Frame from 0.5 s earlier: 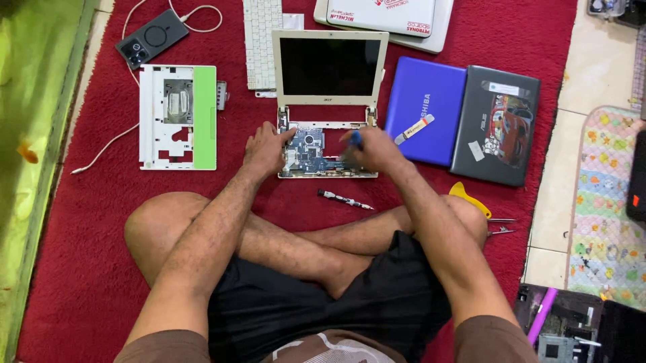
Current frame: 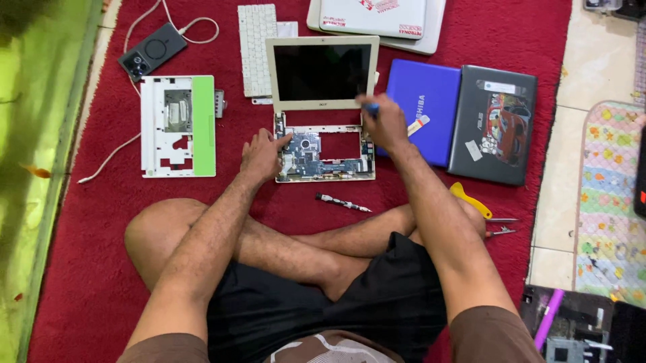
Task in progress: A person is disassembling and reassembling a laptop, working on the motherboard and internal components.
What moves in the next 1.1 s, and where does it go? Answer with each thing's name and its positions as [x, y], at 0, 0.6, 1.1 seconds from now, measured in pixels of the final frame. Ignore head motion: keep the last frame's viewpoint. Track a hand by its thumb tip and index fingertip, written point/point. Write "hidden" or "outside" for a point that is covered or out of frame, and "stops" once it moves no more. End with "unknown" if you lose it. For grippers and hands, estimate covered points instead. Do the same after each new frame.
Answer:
small blue-handled brush: [369, 106] [383, 106] [353, 103]
right hand: [364, 111]/[355, 96] [368, 107]/[368, 92] [343, 106]/[338, 95]

